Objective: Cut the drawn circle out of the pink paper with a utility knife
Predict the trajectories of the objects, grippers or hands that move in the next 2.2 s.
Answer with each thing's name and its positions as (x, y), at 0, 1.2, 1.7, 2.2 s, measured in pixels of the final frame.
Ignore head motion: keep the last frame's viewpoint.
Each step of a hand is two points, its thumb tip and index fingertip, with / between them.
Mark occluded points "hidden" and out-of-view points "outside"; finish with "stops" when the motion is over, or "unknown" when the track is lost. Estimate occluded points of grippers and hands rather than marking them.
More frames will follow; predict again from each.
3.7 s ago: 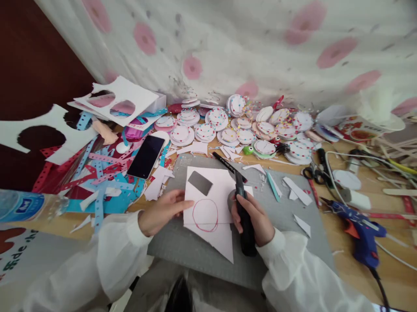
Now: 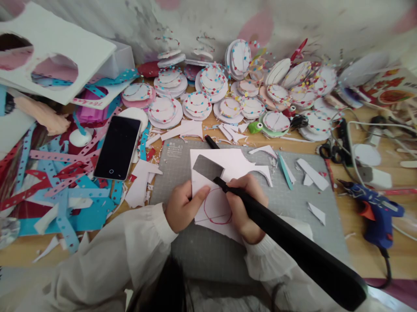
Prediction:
black utility knife: (283, 234) (285, 236) (290, 234) (310, 224)
right hand: (231, 193)/(230, 192) (230, 197)/(231, 197) (233, 197)/(233, 197) (252, 192)/(257, 187)

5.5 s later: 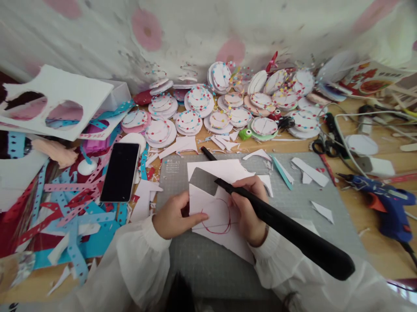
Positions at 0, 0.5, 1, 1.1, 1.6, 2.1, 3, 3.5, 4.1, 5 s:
pale pink sheet with a red drawn circle: (219, 205) (227, 220) (235, 232) (236, 233) (224, 241) (216, 217) (195, 254) outside outside (227, 254)
black utility knife: (281, 223) (299, 209) (313, 218) (318, 221) (332, 236) (324, 228) (256, 209) (249, 186) stops
black marker pen: (210, 155) (210, 155) (210, 155) (210, 155) (210, 155) (210, 155) (228, 158) (236, 158) stops
left hand: (209, 216)/(207, 199) (214, 222)/(205, 247) (225, 239)/(223, 230) (233, 248)/(222, 221) (202, 232)/(202, 217) (196, 207)/(193, 207) (166, 223)/(150, 230) (203, 270)/(176, 270) (215, 277)/(192, 279) (206, 209)/(202, 220)
right hand: (235, 193)/(236, 187) (249, 192)/(253, 187) (260, 200)/(264, 195) (262, 203)/(266, 196) (267, 206)/(271, 203) (262, 201)/(264, 196) (247, 183)/(232, 183) outside/(236, 303) outside (213, 207)/(221, 210)

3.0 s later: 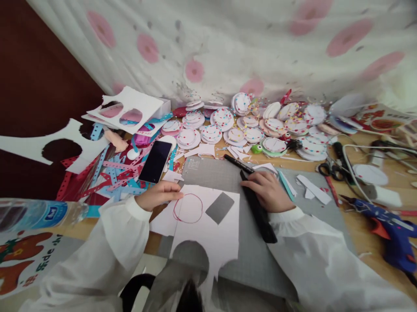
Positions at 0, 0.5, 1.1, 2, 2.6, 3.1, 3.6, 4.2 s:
pale pink sheet with a red drawn circle: (203, 224) (216, 260) (220, 263) (228, 231) (230, 232) (231, 232) (223, 202) (221, 168)
black utility knife: (258, 210) (276, 213) stops
left hand: (187, 195)/(174, 200) (211, 220)/(192, 220) (218, 226)/(202, 229) (216, 194)/(212, 204) (219, 197)/(212, 208) (223, 198)/(213, 207) (221, 185)/(225, 170) (224, 198)/(222, 213)
right hand: (253, 186)/(240, 185) (229, 249)/(230, 253) (234, 258)/(239, 262) (222, 196)/(228, 202) (225, 199)/(231, 205) (228, 198)/(235, 205) (240, 179)/(236, 183) (232, 194)/(229, 187)

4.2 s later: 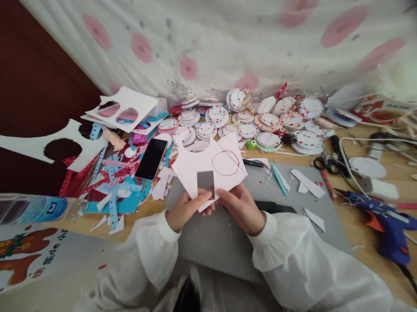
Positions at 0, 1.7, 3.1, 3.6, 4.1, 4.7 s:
pale pink sheet with a red drawn circle: (210, 163) (190, 203) (188, 211) (183, 204) stops
left hand: (212, 191)/(211, 207) (197, 187)/(203, 186) (194, 200)/(202, 194) unknown
right hand: (219, 187)/(218, 181) (211, 200)/(212, 210) (219, 190)/(224, 206) (213, 191)/(224, 207) (219, 193)/(217, 207) (213, 202)/(205, 195)

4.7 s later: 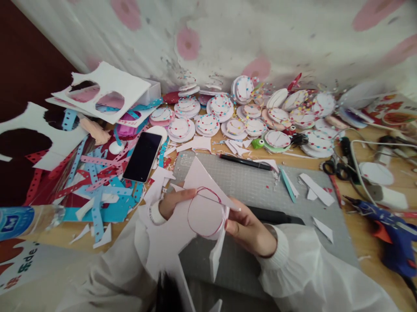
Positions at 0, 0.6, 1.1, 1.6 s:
pale pink sheet with a red drawn circle: (183, 225) (183, 215) (188, 215) (177, 202)
pale pink angular paper scrap: (218, 249) (222, 228) (226, 226) (249, 179)
left hand: (199, 190)/(205, 197) (194, 179)/(198, 185) (194, 180)/(200, 188) (179, 168)/(182, 167)
right hand: (226, 225)/(212, 210) (224, 204)/(218, 200) (224, 222)/(215, 199) (245, 188)/(249, 165)

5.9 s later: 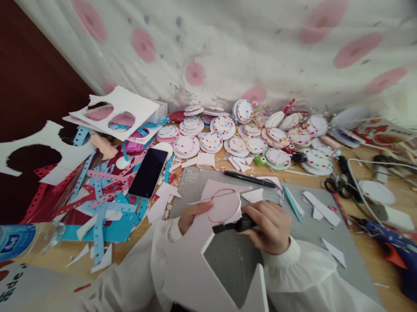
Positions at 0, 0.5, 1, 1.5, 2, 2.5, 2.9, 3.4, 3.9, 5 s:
pale pink sheet with a red drawn circle: (198, 229) (204, 205) (212, 232) (203, 201) (202, 204) (210, 213) (210, 214) (211, 213) (213, 215) (208, 212)
black utility knife: (245, 224) (267, 204) (274, 206) (286, 197) (263, 252) (248, 272) (247, 266) (248, 258) (250, 254) (245, 252)
left hand: (212, 200)/(208, 218) (195, 185)/(196, 179) unknown
right hand: (243, 229)/(241, 212) (257, 201)/(244, 196) (251, 208)/(252, 203) (288, 184)/(270, 187) (264, 263)/(258, 251) (247, 291)/(247, 282) (247, 284)/(247, 274) (248, 272)/(246, 257) (245, 269)/(251, 266) (243, 263)/(246, 258)

